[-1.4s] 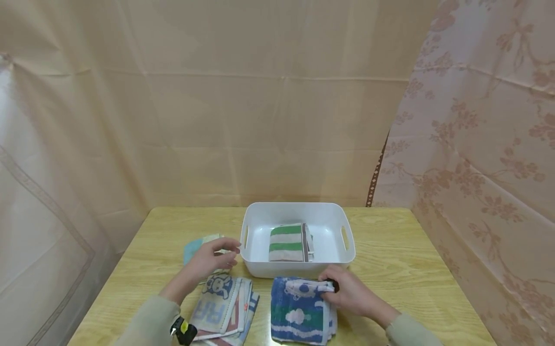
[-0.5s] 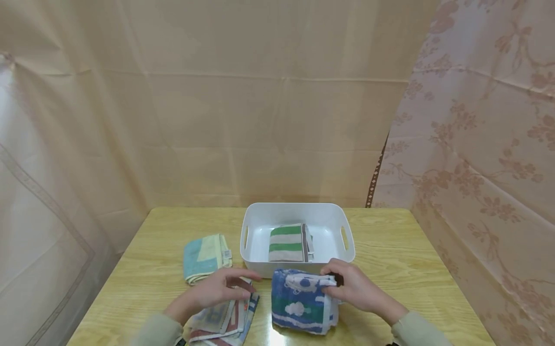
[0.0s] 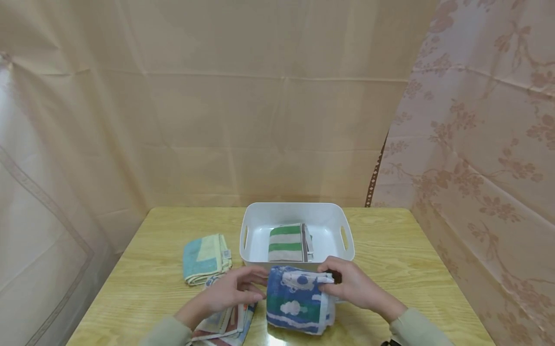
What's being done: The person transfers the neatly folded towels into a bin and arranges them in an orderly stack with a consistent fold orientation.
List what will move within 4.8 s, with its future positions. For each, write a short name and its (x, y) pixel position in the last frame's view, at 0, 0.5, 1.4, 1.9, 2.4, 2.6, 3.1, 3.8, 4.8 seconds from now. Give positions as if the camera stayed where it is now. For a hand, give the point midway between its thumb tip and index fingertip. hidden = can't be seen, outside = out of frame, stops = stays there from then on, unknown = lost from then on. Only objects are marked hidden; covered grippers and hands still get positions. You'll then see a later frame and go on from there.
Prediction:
blue and green patterned towel: (299, 300) (298, 299) (295, 302) (294, 302) (290, 292) (288, 287) (288, 283) (287, 276) (289, 274)
left hand: (267, 283) (276, 281) (282, 279) (285, 280) (280, 268) (278, 265) (278, 258) (272, 250) (268, 242)
right hand: (317, 281) (316, 280) (312, 275) (311, 272) (310, 262) (310, 259) (312, 259) (313, 254) (309, 259)

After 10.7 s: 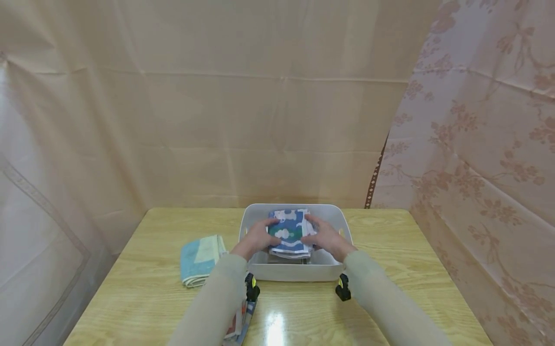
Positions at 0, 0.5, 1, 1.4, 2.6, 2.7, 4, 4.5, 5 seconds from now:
left hand: (282, 231) (282, 235) (283, 238) (283, 240) (280, 245) (280, 246) (279, 245) (270, 243) (252, 253)
right hand: (303, 226) (303, 230) (303, 234) (303, 236) (305, 242) (306, 242) (314, 237) (321, 231) (332, 226)

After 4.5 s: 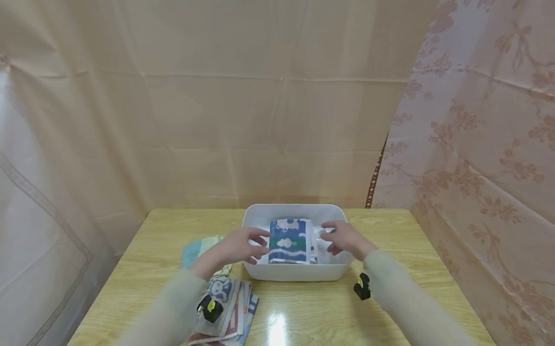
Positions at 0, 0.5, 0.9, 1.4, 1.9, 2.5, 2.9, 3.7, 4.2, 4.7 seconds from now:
left hand: (272, 243) (253, 253) (236, 263) (216, 279) (207, 292) (207, 299) (205, 302) (207, 304) stops
right hand: (322, 231) (333, 225) (343, 222) (348, 223) (349, 230) stops

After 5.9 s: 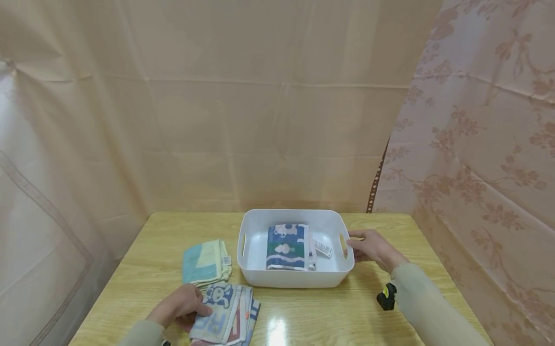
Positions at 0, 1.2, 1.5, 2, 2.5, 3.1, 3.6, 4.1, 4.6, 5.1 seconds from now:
pale bear-print towel with red trim: (224, 314) (223, 318) (224, 318) (229, 317) (236, 315) (247, 311) (257, 307) (265, 302) (269, 289) (269, 278)
left hand: (207, 311) (213, 309) (213, 308) (218, 305) (227, 301) (237, 293) (246, 289) (251, 283) (253, 275) (252, 265)
right hand: (347, 239) (347, 239) (346, 239) (346, 239) (346, 238) (348, 234) (344, 228) (323, 238) (308, 249) (300, 251)

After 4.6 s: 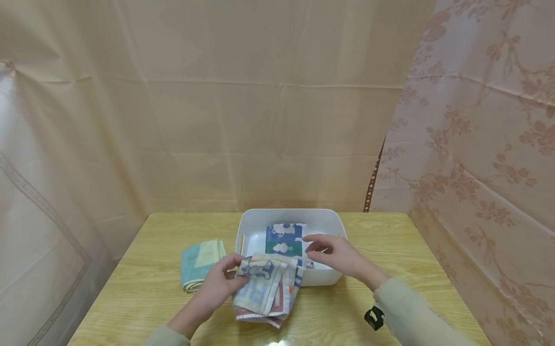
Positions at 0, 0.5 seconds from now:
pale bear-print towel with red trim: (267, 287) (268, 276)

